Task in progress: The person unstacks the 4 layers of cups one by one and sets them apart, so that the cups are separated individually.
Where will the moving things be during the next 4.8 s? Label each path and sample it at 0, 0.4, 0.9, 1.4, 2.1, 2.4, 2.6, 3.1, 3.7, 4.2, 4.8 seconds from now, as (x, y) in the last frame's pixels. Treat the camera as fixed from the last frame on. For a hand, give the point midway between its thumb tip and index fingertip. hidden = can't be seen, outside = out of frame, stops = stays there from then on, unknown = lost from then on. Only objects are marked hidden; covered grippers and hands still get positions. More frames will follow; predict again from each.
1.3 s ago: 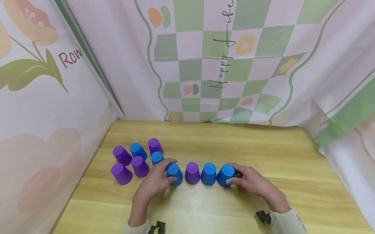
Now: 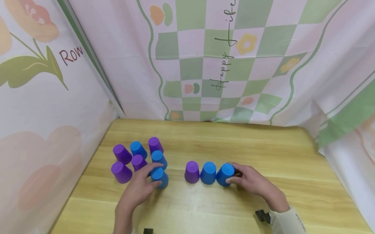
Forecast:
blue plastic cup: (160, 178) (153, 180) (143, 185) (136, 187) stops
left hand: (170, 174) (161, 176) (151, 180) (145, 183) (144, 182) (144, 181) (144, 181) (141, 181) (151, 167) (187, 165) (201, 164)

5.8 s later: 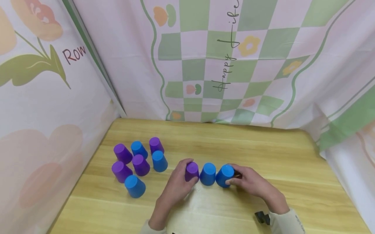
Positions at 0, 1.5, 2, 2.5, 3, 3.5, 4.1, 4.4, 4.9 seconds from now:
purple plastic cup: (192, 172) (191, 172) (186, 171) (181, 173) (179, 174) (173, 177) (163, 180) (159, 179) (156, 178)
left hand: (202, 168) (200, 167) (195, 167) (191, 168) (189, 170) (184, 173) (174, 177) (170, 176) (166, 175)

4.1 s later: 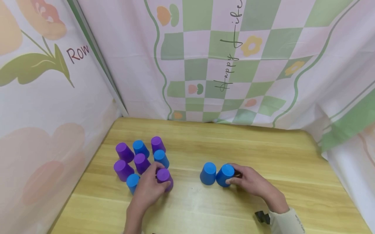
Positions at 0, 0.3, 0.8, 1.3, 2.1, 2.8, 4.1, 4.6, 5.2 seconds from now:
purple plastic cup: (165, 179) (161, 178) (158, 177) stops
left hand: (176, 176) (172, 175) (167, 174) (166, 174) (167, 173) (166, 168) (210, 162) (217, 163) (220, 167)

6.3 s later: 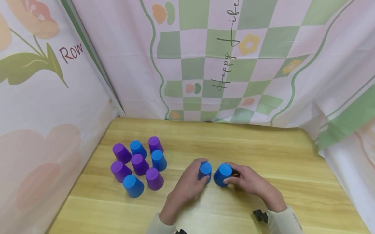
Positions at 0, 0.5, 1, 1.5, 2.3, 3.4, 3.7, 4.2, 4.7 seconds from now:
blue plastic cup: (205, 172) (203, 172) (195, 174) (186, 174) (173, 183) (158, 196) (149, 200) (135, 204) (134, 204)
left hand: (216, 167) (213, 167) (205, 168) (196, 168) (185, 178) (171, 192) (161, 196) (147, 200) (145, 199)

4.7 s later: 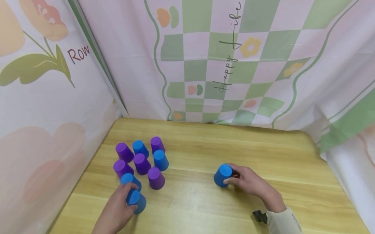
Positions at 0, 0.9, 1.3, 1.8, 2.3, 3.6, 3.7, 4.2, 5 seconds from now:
left hand: (147, 198) (144, 195) (144, 194) (155, 188) (183, 183) (216, 165) (218, 165) (229, 165) (236, 172)
right hand: (230, 175) (230, 174) (230, 174) (230, 174) (230, 174) (229, 174) (229, 173) (239, 171) (243, 172)

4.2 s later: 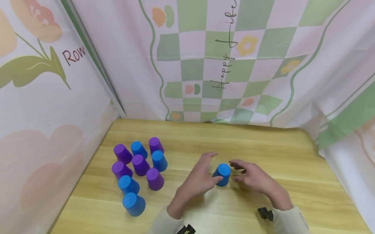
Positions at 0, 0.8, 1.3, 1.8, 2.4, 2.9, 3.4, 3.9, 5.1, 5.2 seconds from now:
blue plastic cup: (221, 175) (223, 174) (220, 174) (212, 174) (207, 179) (198, 182) (182, 191) (165, 198) (160, 200) (160, 200)
left hand: (228, 164) (235, 171) (232, 172) (224, 172) (219, 176) (210, 178) (193, 186) (177, 194) (171, 197) (171, 197)

